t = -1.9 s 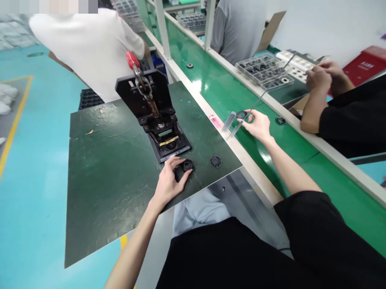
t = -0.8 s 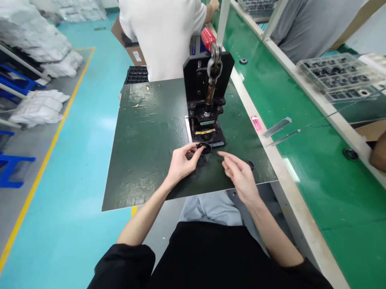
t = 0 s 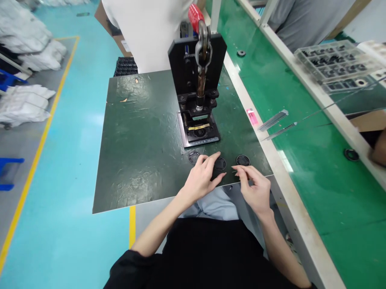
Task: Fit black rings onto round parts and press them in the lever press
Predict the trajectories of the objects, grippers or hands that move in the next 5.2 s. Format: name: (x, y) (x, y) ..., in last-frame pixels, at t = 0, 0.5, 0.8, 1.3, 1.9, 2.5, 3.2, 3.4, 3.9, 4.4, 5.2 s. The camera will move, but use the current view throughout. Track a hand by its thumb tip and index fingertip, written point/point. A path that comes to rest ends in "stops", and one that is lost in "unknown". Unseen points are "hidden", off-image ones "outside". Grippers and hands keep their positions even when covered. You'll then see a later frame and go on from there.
left hand: (224, 174)/(221, 155) (220, 175)/(213, 155) (221, 175)/(214, 156) (222, 175)/(215, 156) (221, 176)/(211, 153) (221, 175)/(211, 154) (222, 175)/(211, 159) (222, 175)/(210, 160) (222, 176)/(210, 161) (222, 175)/(211, 162) (221, 175)/(208, 165)
right hand: (240, 169)/(232, 168) (229, 154)/(222, 155) (210, 122)/(206, 125) (199, 124)/(198, 128) (224, 157)/(223, 161) (221, 160)/(220, 165) (234, 152)/(228, 153) (242, 157)/(236, 142) (232, 162)/(228, 145) (224, 162)/(227, 156) (220, 161)/(220, 169)

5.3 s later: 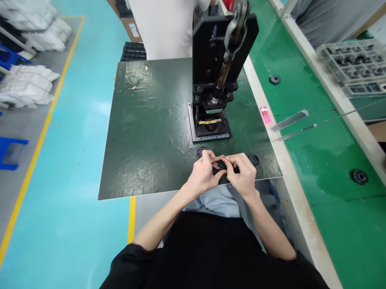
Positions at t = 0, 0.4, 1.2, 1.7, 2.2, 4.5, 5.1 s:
black round plastic part: (223, 165) (227, 165) (223, 166) (227, 167) (212, 125) hidden (365, 171)
red-handled press lever: (229, 4) (229, 4) (229, 4) (229, 4) (229, 4) outside outside
left hand: (225, 172)/(215, 161) (227, 172)/(213, 161) (226, 172)/(214, 162) (228, 172)/(213, 161) (212, 130)/(198, 119) (162, 18)/(186, 40) (183, 110)/(182, 108)
right hand: (227, 159)/(227, 167) (233, 155)/(233, 159) (230, 158)/(227, 165) (263, 154)/(259, 155) (276, 162)/(274, 158) (197, 121)/(210, 122) (319, 164)/(338, 178)

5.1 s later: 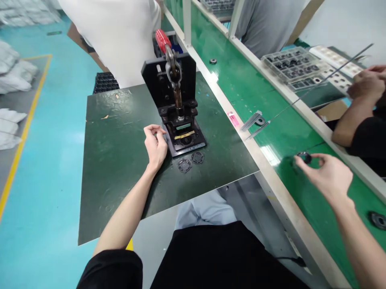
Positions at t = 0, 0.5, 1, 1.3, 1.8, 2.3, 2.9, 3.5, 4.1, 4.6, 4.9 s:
black round plastic part: (303, 158) (292, 118) (284, 134) (284, 134) (284, 134) (284, 134) hidden hidden hidden hidden hidden
black round plastic part: (259, 121) (259, 121) (280, 140) (229, 179) (199, 176) (200, 178) (200, 179) stops
left hand: (159, 131)/(158, 130) (158, 132)/(156, 130) (168, 147)/(172, 147) (205, 184)/(210, 178) (206, 182)/(201, 169) (208, 183)/(205, 170) (209, 183)/(206, 171) (209, 184)/(204, 171) (208, 183)/(203, 171) stops
right hand: (289, 153)/(307, 162) (275, 117)/(285, 116) (277, 139)/(281, 142) (234, 179)/(233, 176) (221, 164)/(213, 161) (193, 130)/(190, 132) (188, 130)/(191, 135) (209, 168)/(211, 174) (208, 169)/(210, 177) (226, 168)/(227, 154) (209, 173)/(209, 171)

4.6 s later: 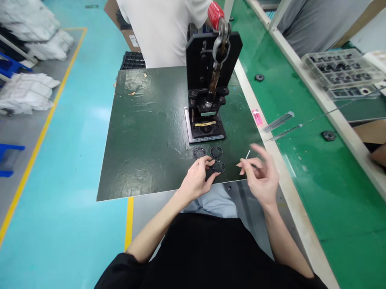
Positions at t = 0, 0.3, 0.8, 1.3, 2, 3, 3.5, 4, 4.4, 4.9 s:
black round plastic part: (218, 166) (217, 166) (218, 167) (215, 169) (210, 138) (206, 128) (206, 128) (206, 128) (206, 129) (284, 180)
red-handled press lever: (215, 14) (215, 14) (215, 14) (215, 14) (215, 14) (214, 14) (225, 91) (216, 14) stops
left hand: (218, 173)/(213, 161) (218, 174)/(214, 162) (219, 175)/(215, 162) (218, 175)/(214, 163) (209, 147)/(202, 135) (203, 139)/(188, 119) stops
right hand: (241, 162)/(245, 149) (223, 164)/(222, 162) (223, 158)/(221, 161) (220, 162)/(218, 167) (259, 150)/(251, 149) (237, 97)/(238, 90) (208, 100)/(211, 91) outside/(249, 35) (198, 127)/(209, 128) (276, 179)/(287, 180)

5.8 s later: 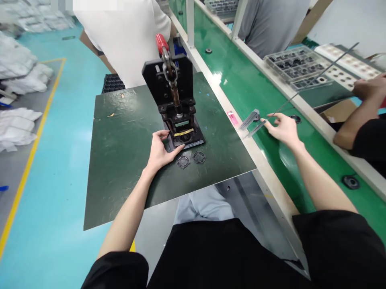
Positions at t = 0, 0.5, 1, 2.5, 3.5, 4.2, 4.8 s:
black round plastic part: (256, 117) (284, 135) (203, 177) (203, 181) (200, 184) stops
left hand: (183, 147)/(167, 134) (182, 154)/(177, 147) (201, 185)/(205, 172) (212, 189)/(206, 174) (213, 189)/(198, 171) (213, 188)/(200, 173) (207, 184)/(200, 177)
right hand: (263, 122)/(267, 119) (282, 140)/(291, 140) (207, 182)/(207, 179) (187, 130)/(186, 133) (207, 174)/(206, 180) (206, 175)/(207, 181) (204, 172)/(207, 180)

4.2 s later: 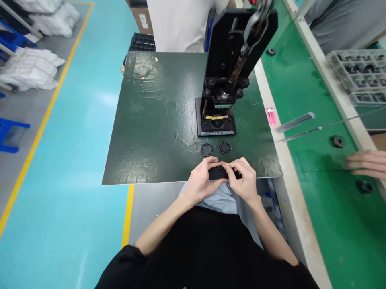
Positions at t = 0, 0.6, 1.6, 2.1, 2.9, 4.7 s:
black round plastic part: (218, 173) (217, 171) (222, 162) (221, 163) (220, 164) (216, 122)
left hand: (227, 180)/(219, 162) (222, 174)/(217, 165) (222, 169)/(216, 160) (223, 169)/(217, 160) (222, 169)/(217, 159) (213, 131)/(198, 116)
right hand: (226, 165)/(224, 171) (224, 162)/(224, 171) (234, 155)/(232, 151) (229, 155)/(223, 153) (227, 157)/(220, 158) outside

